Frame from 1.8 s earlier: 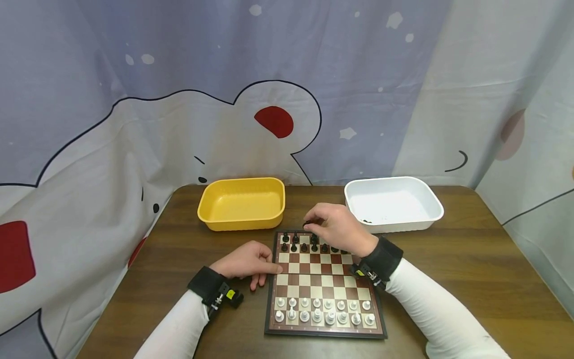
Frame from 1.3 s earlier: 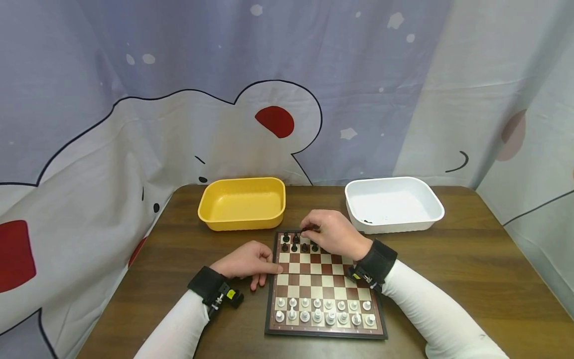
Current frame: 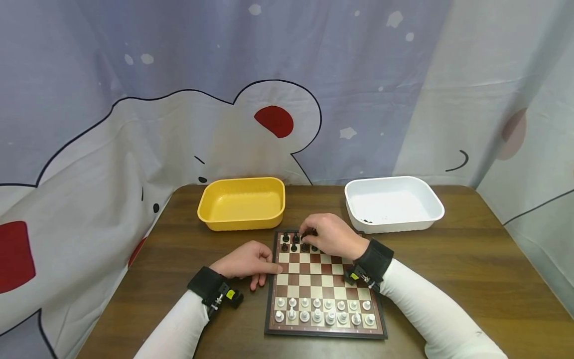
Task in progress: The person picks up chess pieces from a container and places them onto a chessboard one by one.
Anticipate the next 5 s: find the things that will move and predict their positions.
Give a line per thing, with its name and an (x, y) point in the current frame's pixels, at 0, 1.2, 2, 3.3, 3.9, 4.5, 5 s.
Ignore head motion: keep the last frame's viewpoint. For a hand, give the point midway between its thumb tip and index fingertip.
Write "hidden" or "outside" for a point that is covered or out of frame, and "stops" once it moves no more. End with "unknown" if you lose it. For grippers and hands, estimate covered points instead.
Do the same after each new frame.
right hand: (298, 236) (314, 212) (358, 186) (377, 220) stops

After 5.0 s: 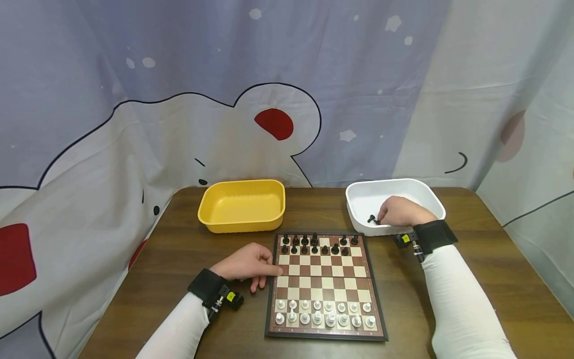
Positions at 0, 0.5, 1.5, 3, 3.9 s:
black chess king: (374, 219) (378, 215) (372, 189) (332, 217) (324, 237)
right hand: (375, 222) (375, 216) (366, 191) (326, 217) (320, 237)

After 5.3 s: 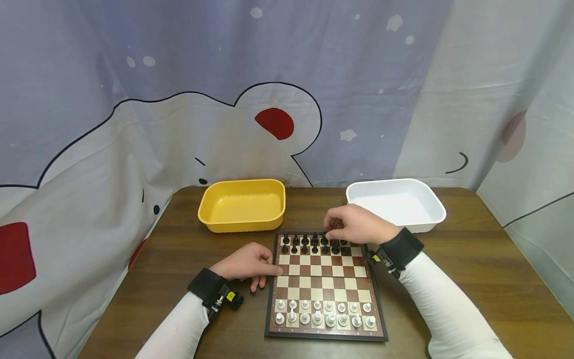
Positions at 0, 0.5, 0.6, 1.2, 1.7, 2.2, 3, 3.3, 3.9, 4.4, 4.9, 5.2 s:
black chess pawn: hidden hidden hidden hidden hidden hidden hidden hidden hidden (365, 214) (360, 202) (353, 206)
right hand: (322, 232) (329, 220) (332, 217) (348, 204) (355, 205) (360, 218) (359, 222) (361, 221) (362, 221) (360, 214) (354, 202) (347, 207)

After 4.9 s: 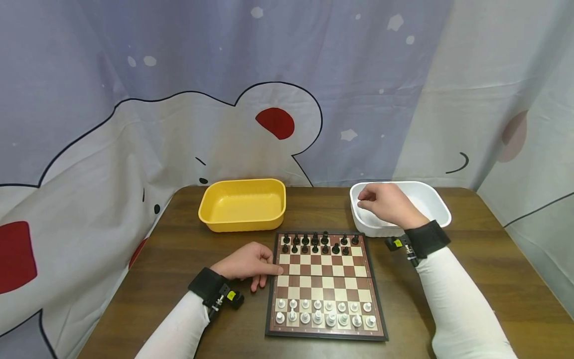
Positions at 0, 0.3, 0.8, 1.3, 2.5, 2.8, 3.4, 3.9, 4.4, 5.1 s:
black chess pawn: (361, 201) (353, 206) (352, 227) (353, 239) (356, 247) stops
right hand: (354, 202) (348, 207) (347, 229) (350, 239) (356, 244) (357, 244) (356, 245) (356, 245) (355, 243) (353, 225)

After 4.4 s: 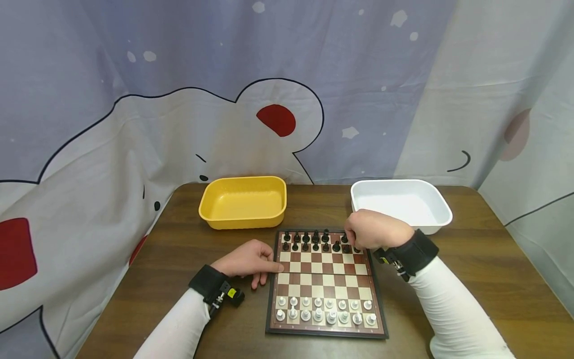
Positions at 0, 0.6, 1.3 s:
right hand: (356, 241) (353, 223) unknown

